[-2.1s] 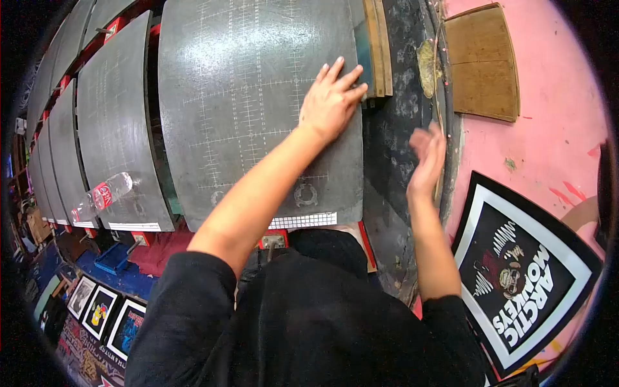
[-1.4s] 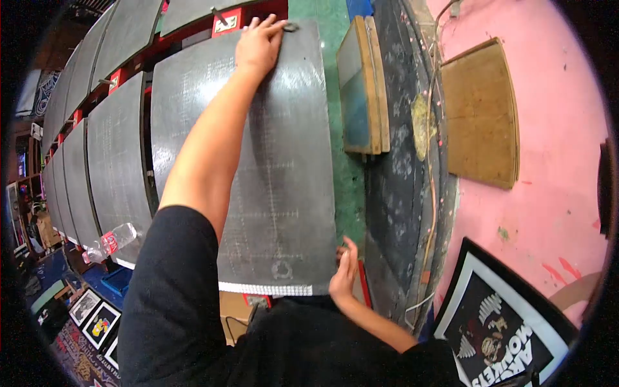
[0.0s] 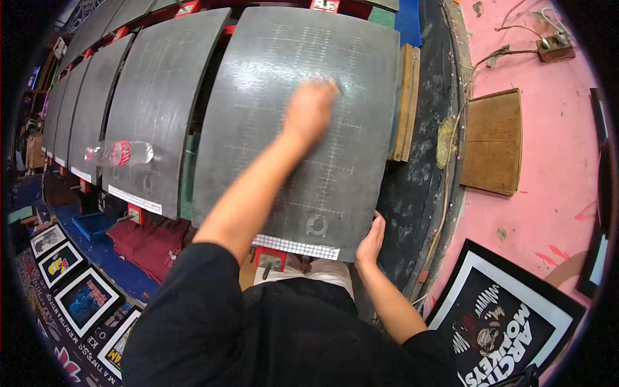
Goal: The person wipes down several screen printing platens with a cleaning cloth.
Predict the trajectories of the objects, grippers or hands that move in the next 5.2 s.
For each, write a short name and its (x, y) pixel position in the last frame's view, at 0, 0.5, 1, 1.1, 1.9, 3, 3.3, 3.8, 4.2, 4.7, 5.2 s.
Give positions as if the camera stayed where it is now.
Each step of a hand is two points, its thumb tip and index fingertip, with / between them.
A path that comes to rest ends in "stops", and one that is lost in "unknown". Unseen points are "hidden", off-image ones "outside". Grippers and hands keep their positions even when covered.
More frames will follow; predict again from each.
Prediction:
gray cleaning cloth: (336, 87) (225, 172) (225, 172) (225, 153) (232, 203) (200, 297) (196, 321) (218, 345) (187, 348) (174, 352) (180, 328)
left hand: (324, 99)/(331, 92) (222, 176)/(222, 160) (217, 173)/(219, 157) (218, 150)/(220, 134) (222, 203)/(232, 190) (217, 316)/(182, 278) (214, 324)/(200, 319) (218, 352)/(209, 341) (188, 361)/(183, 354) (185, 363)/(172, 350) (190, 338)/(193, 331)
right hand: (378, 218)/(373, 211) (380, 216)/(379, 212) (379, 216)/(382, 211) (378, 216)/(381, 211) (380, 217)/(385, 211) (209, 304)/(209, 290) (201, 331)/(196, 318) (218, 335)/(219, 332) (178, 332)/(176, 330) (187, 356)/(180, 348) (165, 324)/(161, 319)

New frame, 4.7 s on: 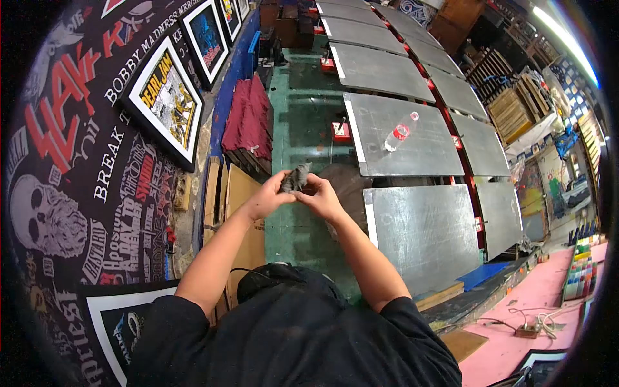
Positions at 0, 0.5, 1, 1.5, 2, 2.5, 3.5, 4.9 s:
gray cleaning cloth: (297, 179) (305, 184) (305, 179) (295, 173) (297, 199) (296, 187) (297, 193) (333, 225)
left hand: (296, 192)/(300, 177) (273, 189)/(272, 191) (261, 177)/(255, 171) (296, 176)/(296, 161) (286, 200)/(281, 191) (263, 189)/(258, 187) (265, 184)/(259, 186) (316, 215)/(323, 209)
right hand: (293, 193)/(294, 184) (340, 178)/(335, 172) (353, 159)/(351, 157) (294, 183)/(293, 168) (302, 177)/(310, 176) (331, 176)/(338, 178) (330, 198)/(333, 196) (343, 242)/(352, 228)

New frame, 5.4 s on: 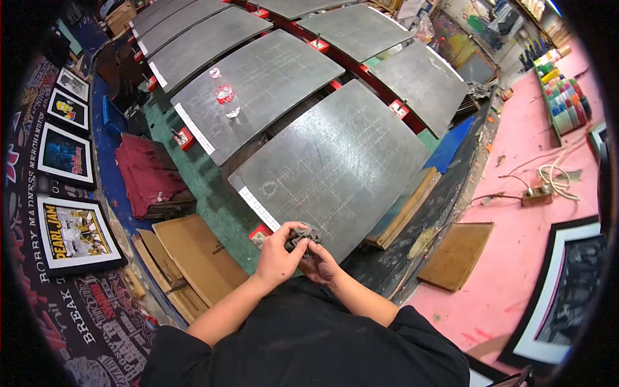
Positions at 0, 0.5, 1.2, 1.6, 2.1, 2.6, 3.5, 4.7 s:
gray cleaning cloth: (304, 240) (424, 152) (285, 225) (403, 147) (288, 188) (330, 125) (296, 133) (367, 116)
left hand: (305, 243)/(307, 231) (261, 225)/(241, 220) (296, 260)/(315, 256) (282, 255)/(303, 249) (281, 252)/(300, 245) (274, 252)/(281, 253) (272, 253)/(282, 250) (274, 247)/(282, 244)
right hand: (309, 242)/(293, 237) (416, 149)/(423, 144) (288, 236)/(279, 219) (401, 152)/(408, 146) (289, 183)/(284, 174) (330, 133)/(326, 129) (307, 136)/(287, 130) (369, 123)/(367, 112)

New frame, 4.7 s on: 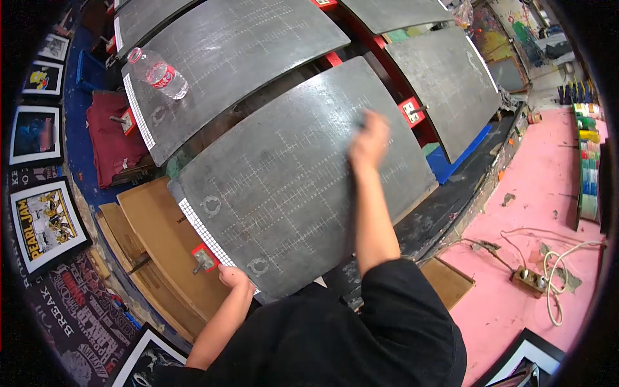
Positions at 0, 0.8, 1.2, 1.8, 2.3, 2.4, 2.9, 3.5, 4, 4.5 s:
gray cleaning cloth: (365, 121) (224, 155) (254, 143) (335, 92) (364, 97) (403, 99) (244, 151) (192, 182) (401, 140) (179, 240)
right hand: (364, 133)/(366, 115) (245, 166)/(216, 157) (261, 148)/(251, 144) (338, 97)/(331, 86) (362, 106)/(362, 85) (401, 108)/(404, 96) (262, 162)/(243, 136) (212, 184)/(189, 171) (391, 136)/(404, 131) (201, 243)/(174, 234)

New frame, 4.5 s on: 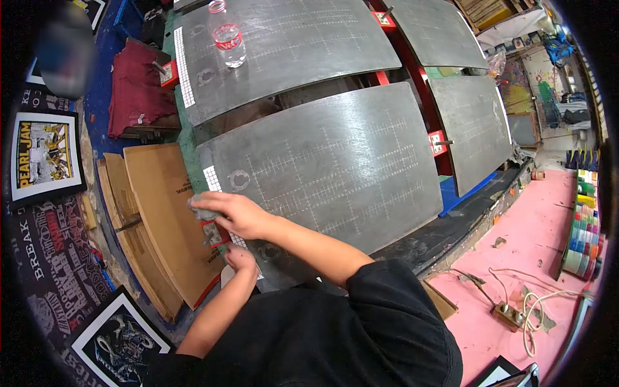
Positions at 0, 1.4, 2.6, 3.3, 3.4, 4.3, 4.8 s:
gray cleaning cloth: (203, 206) (194, 171) (448, 174) (239, 235) (296, 196) (280, 262) (246, 274)
left hand: (226, 242)/(237, 241) (232, 241)/(243, 244) (226, 238)/(235, 242) (224, 236)/(236, 232) (225, 237)/(236, 237) (256, 262)/(278, 267) (250, 266)/(272, 275)
right hand: (225, 215)/(200, 198) (208, 177)/(187, 166) (437, 174)/(452, 170) (259, 245)/(237, 232) (313, 208)/(303, 184) (298, 273)/(281, 271) (264, 289)/(248, 280)

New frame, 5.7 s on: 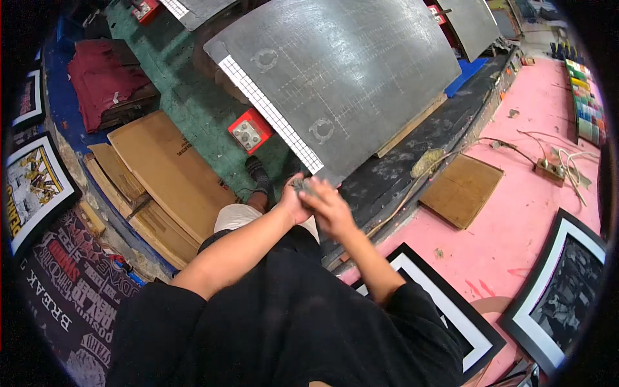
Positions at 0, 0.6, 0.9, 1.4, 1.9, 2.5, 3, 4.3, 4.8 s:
gray cleaning cloth: (304, 189) (392, 139) (294, 184) (311, 152) (355, 103) (369, 145) (352, 152) (364, 162) (384, 148)
left hand: (302, 174)/(325, 178) (300, 173)/(323, 176) (289, 167)/(310, 168) (205, 188)/(199, 178) (306, 158)/(332, 160) (310, 155)/(335, 157) (307, 165)/(330, 164) (150, 184)/(144, 161) (170, 192)/(162, 177)
right hand: (322, 203)/(306, 191) (394, 153)/(399, 134) (312, 202)/(298, 186) (329, 169)/(315, 157) (362, 110)/(351, 96) (378, 152)/(368, 141) (366, 160)/(355, 152) (373, 163)/(373, 141) (395, 146)/(390, 134)

